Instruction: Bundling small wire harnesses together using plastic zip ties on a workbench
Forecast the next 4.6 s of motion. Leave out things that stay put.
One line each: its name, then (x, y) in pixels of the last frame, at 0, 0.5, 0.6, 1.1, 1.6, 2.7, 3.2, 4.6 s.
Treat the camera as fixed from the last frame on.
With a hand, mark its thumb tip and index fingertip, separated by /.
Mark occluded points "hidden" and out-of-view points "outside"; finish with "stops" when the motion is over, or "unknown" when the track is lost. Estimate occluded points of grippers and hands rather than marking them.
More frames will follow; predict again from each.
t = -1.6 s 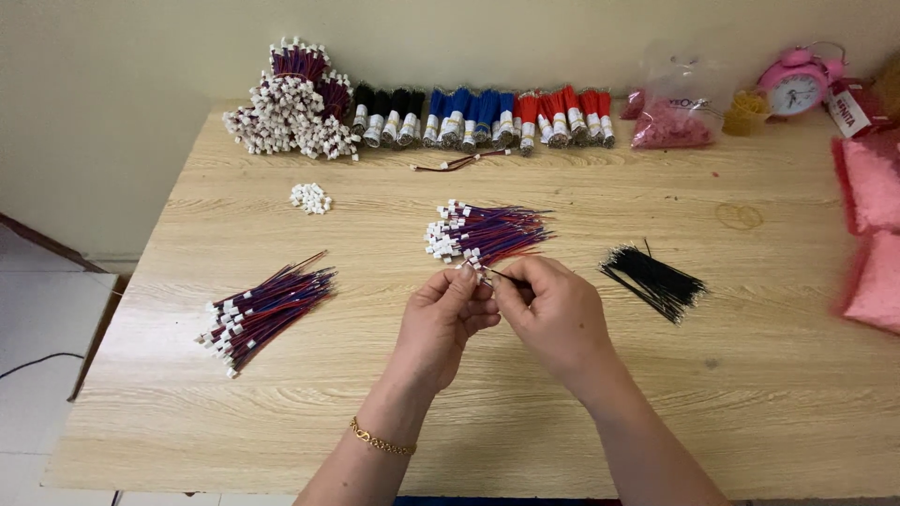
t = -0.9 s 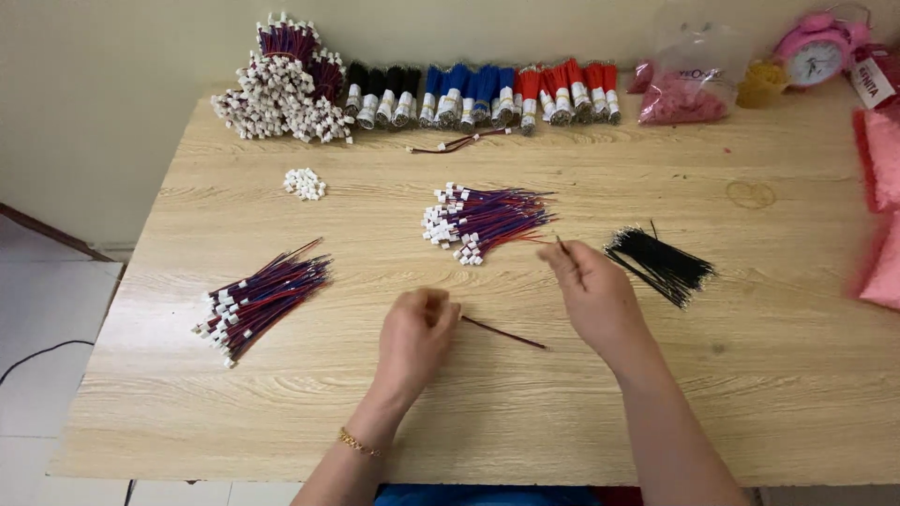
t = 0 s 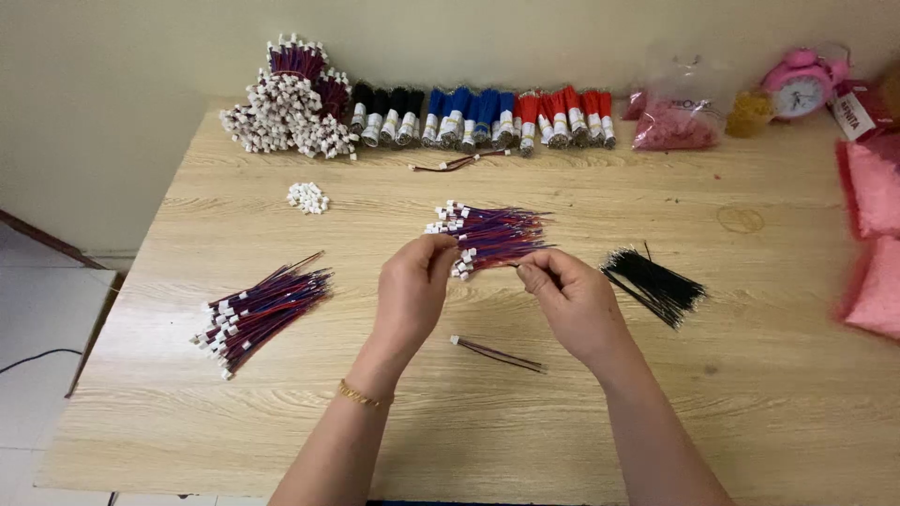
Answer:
small wire harness with white connector: (461, 252) (488, 278) (488, 278) (483, 279) (482, 283) (496, 313) stops
small wire harness with white connector: hidden hidden hidden hidden hidden (467, 263) (486, 266) (491, 279)
few black wires: (543, 274) (528, 284) (530, 284) (524, 282) (516, 285) (545, 281) (531, 275) hidden
left hand: (457, 252)/(457, 246) (481, 276)/(486, 272) (479, 278)/(485, 271) (469, 271)/(484, 266) (468, 273)/(485, 272) (462, 271)/(457, 265) (480, 277)/(477, 255) (477, 281)/(484, 269)
right hand: (525, 267)/(517, 266) (504, 284)/(501, 278) (506, 282)/(500, 278) (502, 284)/(503, 281) (501, 288)/(503, 288) (534, 279)/(528, 277) (511, 272)/(511, 269) (508, 283)/(508, 283)

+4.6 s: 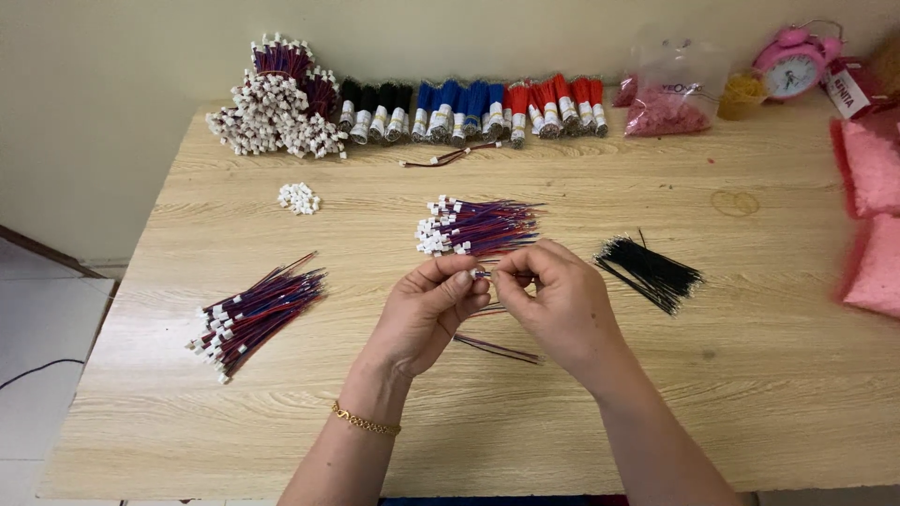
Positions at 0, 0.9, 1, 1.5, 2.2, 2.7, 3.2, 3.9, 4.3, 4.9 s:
small wire harness with white connector: (481, 274) (493, 310) (496, 314) (496, 328) (496, 328) (496, 328) (496, 328) (496, 328) (496, 328) hidden
small wire harness with white connector: hidden hidden hidden hidden (457, 265) (443, 272) (471, 283) (478, 290) (482, 291) (478, 307)
small bunch of black wires: hidden hidden hidden (628, 253) (633, 254) (542, 274) (530, 281) (517, 285) (514, 284) (498, 296)
left hand: (467, 277)/(474, 264) (465, 312)/(472, 303) (465, 319)/(472, 312) (448, 287)/(448, 272) (457, 279)/(453, 268) (445, 275)/(442, 269) (458, 287)/(462, 274) (466, 290)/(474, 277) (471, 294)/(479, 280) (475, 309)/(481, 297)
right hand: (497, 278)/(497, 278) (591, 281)/(599, 265) (609, 280)/(621, 271) (619, 276)/(624, 275) (630, 254)/(626, 268) (521, 281)/(519, 281) (505, 285)/(507, 281) (494, 288)/(498, 292) (497, 284)/(506, 291) (490, 304)/(495, 307)

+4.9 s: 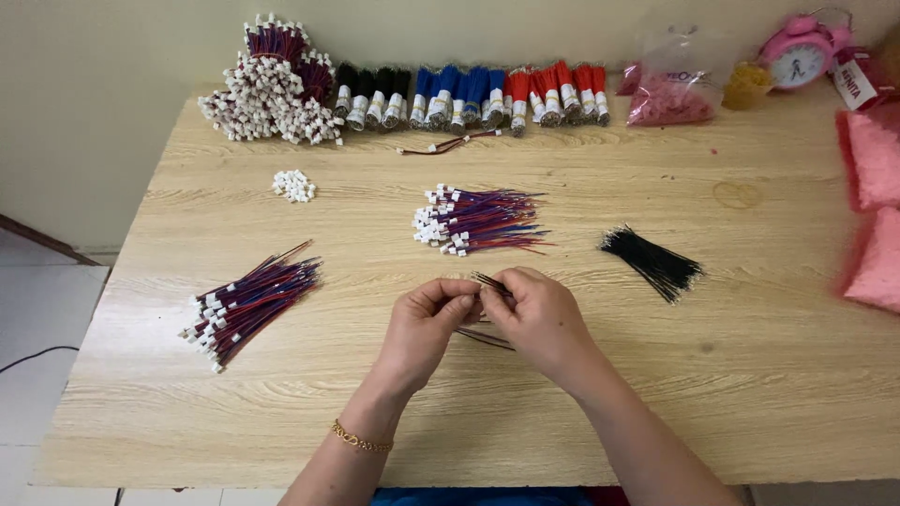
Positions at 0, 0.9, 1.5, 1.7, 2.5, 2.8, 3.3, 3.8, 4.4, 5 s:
small wire harness with white connector: (475, 297) (493, 309) (493, 309) (493, 309) hidden hidden hidden hidden hidden hidden
small wire harness with white connector: hidden (477, 243) (490, 259) (487, 266) (477, 270) (477, 271) (483, 277) (492, 300) (492, 300) hidden
small wire harness with white connector: hidden hidden hidden hidden hidden hidden hidden (489, 255) (478, 264) (485, 285)
small bunch of black wires: (495, 285) (531, 256) (523, 265) (526, 265) (511, 271) (512, 269) (510, 272) (551, 238) (524, 268) (526, 269)
left hand: (472, 298)/(478, 286) (463, 236)/(461, 234) (492, 263)/(490, 253) (484, 266)/(485, 260) (468, 273)/(472, 255) (470, 277)/(474, 253) (482, 280)/(482, 260) (447, 272)/(445, 257) (461, 268)/(457, 250) (481, 271)/(483, 266)
right hand: (487, 293)/(492, 297) (522, 265)/(523, 250) (506, 267)/(500, 262) (497, 270)/(498, 262) (497, 276)/(501, 269) (499, 273)/(503, 270) (494, 279)/(497, 273) (541, 243)/(533, 249) (510, 271)/(505, 262) (499, 275)/(496, 269)

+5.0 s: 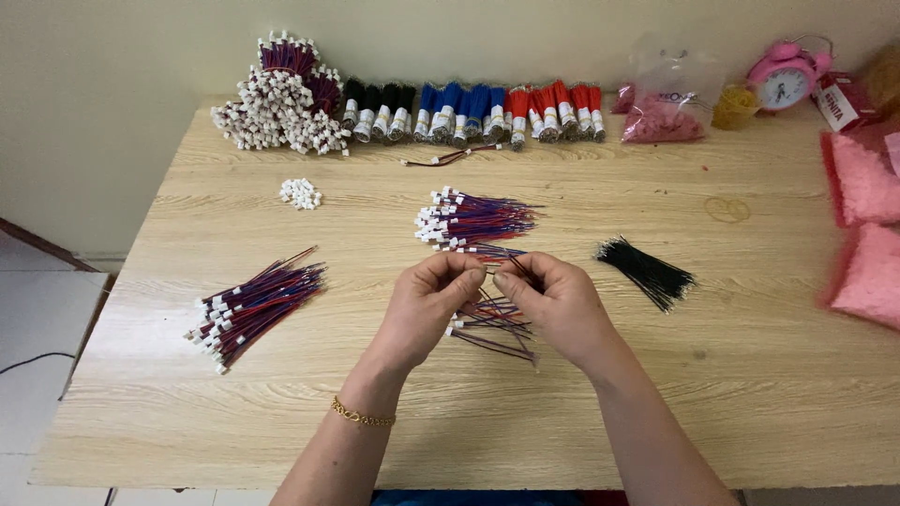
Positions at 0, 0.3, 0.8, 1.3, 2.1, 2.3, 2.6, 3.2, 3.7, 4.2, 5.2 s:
small wire harness with white connector: hidden hidden hidden hidden hidden hidden (442, 252) (450, 252) (488, 276) (488, 274) (479, 277)
small bunch of black wires: (526, 273) (527, 271) (522, 269) (511, 278) (541, 246) (536, 251) (520, 266) (518, 271) (520, 282) (519, 281) (514, 278)
left hand: (482, 274)/(484, 269) (472, 273)/(484, 263) (472, 277)/(484, 262) (473, 283)/(482, 272) (448, 274)/(445, 264) (449, 260)/(441, 252) (444, 260)/(439, 254) (444, 256)/(448, 243) (489, 278)/(487, 272) (486, 276)/(486, 273) (473, 283)/(476, 262)
right hand: (499, 278)/(497, 272) (500, 282)/(502, 278) (501, 277)/(502, 278) (490, 286)/(493, 287) (528, 248)/(520, 261) (532, 256)/(529, 259) (507, 274)/(507, 265) (502, 277)/(500, 269) (498, 286)/(496, 278) (498, 284)/(495, 278) (503, 279)/(502, 276)

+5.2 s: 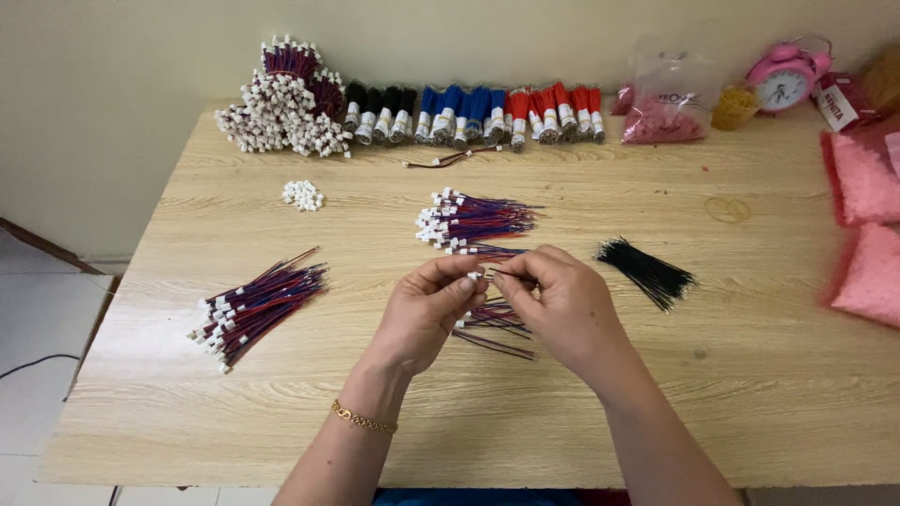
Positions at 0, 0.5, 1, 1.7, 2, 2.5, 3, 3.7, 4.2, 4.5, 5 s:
small wire harness with white connector: (478, 277) (481, 279) (480, 279) (488, 299) (495, 303) hidden hidden hidden hidden hidden hidden
small wire harness with white connector: hidden hidden hidden hidden (472, 259) (454, 247) (481, 269) (481, 279) (485, 282) stops
left hand: (472, 283)/(475, 262) (475, 284)/(476, 265) (474, 283)/(475, 266) (451, 282)/(450, 264) (467, 275)/(462, 260) (448, 244)/(447, 237) (468, 270)/(470, 258) (468, 280)/(474, 269) (473, 283)/(478, 271) (478, 282)/(483, 271) (479, 287)/(484, 276)
right hand: (501, 278)/(500, 275) (499, 283)/(501, 287) (494, 284)/(499, 291) (496, 301)/(493, 302) (512, 271)/(505, 265) (506, 271)/(500, 266) (502, 270)/(492, 267) (494, 285)/(498, 287) stops

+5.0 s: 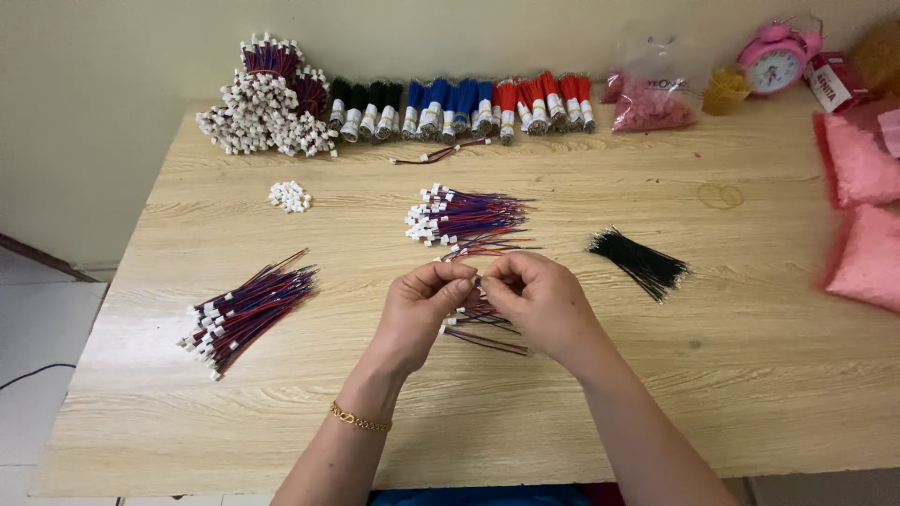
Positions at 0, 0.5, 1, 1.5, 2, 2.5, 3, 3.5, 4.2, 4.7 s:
small wire harness with white connector: hidden hidden hidden hidden hidden hidden (475, 258) (455, 257) (468, 303) (473, 305)
small bunch of wire harnesses: hidden hidden (502, 309) (474, 343) (274, 346) (263, 360) stops
bunch of black wires: hidden hidden (630, 247) (668, 220) (666, 208) (603, 251) (537, 312) (554, 293) (488, 305) (502, 300)
left hand: (469, 283)/(473, 272) (468, 287)/(472, 277) (504, 355)/(487, 284) (458, 347)/(464, 342) (255, 380)/(256, 345) (454, 291)/(453, 252) (440, 275)/(444, 263) (454, 271)/(446, 264) (472, 309)/(470, 303) (470, 303)/(474, 302)
right hand: (485, 287)/(486, 288) (496, 277)/(494, 271) (610, 259)/(629, 246) (671, 233)/(678, 238) (675, 220)/(666, 220) (611, 265)/(604, 268) (541, 319)/(521, 320) (555, 300)/(539, 307) (483, 309)/(480, 315) (481, 306)/(481, 308)

